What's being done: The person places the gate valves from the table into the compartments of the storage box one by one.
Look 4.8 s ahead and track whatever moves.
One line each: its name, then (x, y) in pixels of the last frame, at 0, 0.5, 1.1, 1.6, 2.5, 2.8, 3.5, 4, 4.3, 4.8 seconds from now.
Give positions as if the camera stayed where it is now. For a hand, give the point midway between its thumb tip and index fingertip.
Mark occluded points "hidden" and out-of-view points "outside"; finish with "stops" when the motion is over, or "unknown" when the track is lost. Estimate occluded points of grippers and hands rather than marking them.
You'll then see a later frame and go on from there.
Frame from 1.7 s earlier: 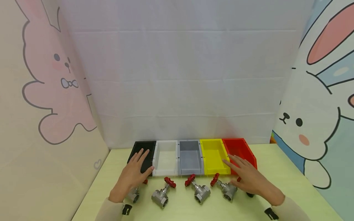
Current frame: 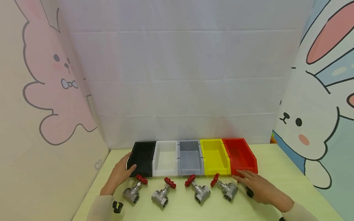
black gate valve with red handwheel: (248, 190) (248, 190) (248, 190) (248, 190) (248, 191) (249, 188) (248, 183) (247, 175) (245, 171) (243, 163)
right hand: (241, 186) (242, 187) (243, 188) (243, 188) (243, 191) (243, 190) (244, 183) (242, 176) (241, 171) (238, 165)

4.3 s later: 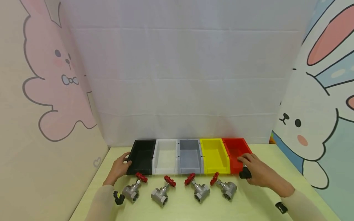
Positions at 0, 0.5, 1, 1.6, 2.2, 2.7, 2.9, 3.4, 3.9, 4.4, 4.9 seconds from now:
black gate valve with red handwheel: (245, 170) (243, 163) (241, 157) (240, 155) (238, 156) (237, 157) (236, 158) (236, 159) stops
right hand: (241, 170) (238, 165) (237, 158) (235, 155) (233, 156) (233, 156) (233, 157) (233, 158) (235, 157) (237, 158) (232, 168)

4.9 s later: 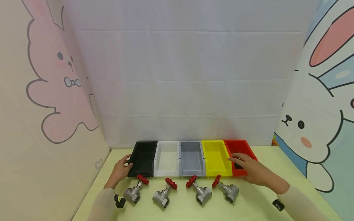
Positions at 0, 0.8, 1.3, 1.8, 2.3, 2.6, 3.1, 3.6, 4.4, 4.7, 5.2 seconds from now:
silver gate valve with red handwheel: (227, 189) (227, 189) (227, 189) (227, 189) (228, 192) (227, 192) (227, 191) (226, 186) (227, 172) (225, 167) (222, 161)
right hand: (234, 170) (226, 188) (222, 194) (222, 192) (222, 192) (222, 192) (222, 190) (222, 186) (222, 173) (221, 168) (219, 161)

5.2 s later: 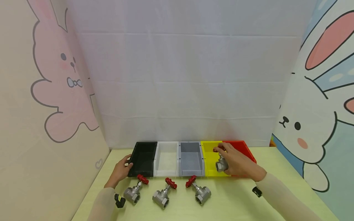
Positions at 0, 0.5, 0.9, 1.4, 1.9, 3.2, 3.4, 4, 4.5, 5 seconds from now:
silver gate valve with red handwheel: (221, 161) (217, 156) (214, 155) (213, 156) stops
right hand: (218, 161) (213, 155) (210, 155) (208, 156) (207, 159) (207, 160) (208, 159) (207, 155) (207, 153) (204, 158)

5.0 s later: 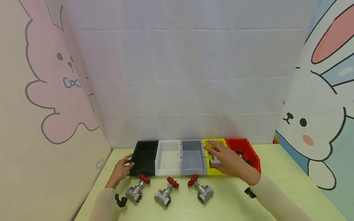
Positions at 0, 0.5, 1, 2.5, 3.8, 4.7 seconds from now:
right hand: (206, 158) (204, 172) (199, 182) (194, 194) (195, 193) (193, 190)

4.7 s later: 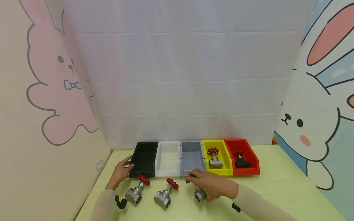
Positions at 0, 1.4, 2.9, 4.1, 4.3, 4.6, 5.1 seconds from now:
silver gate valve with red handwheel: (199, 190) (197, 170) (193, 152) (190, 157) (190, 158) stops
right hand: (193, 190) (193, 170) (189, 152) (186, 155) (186, 156) stops

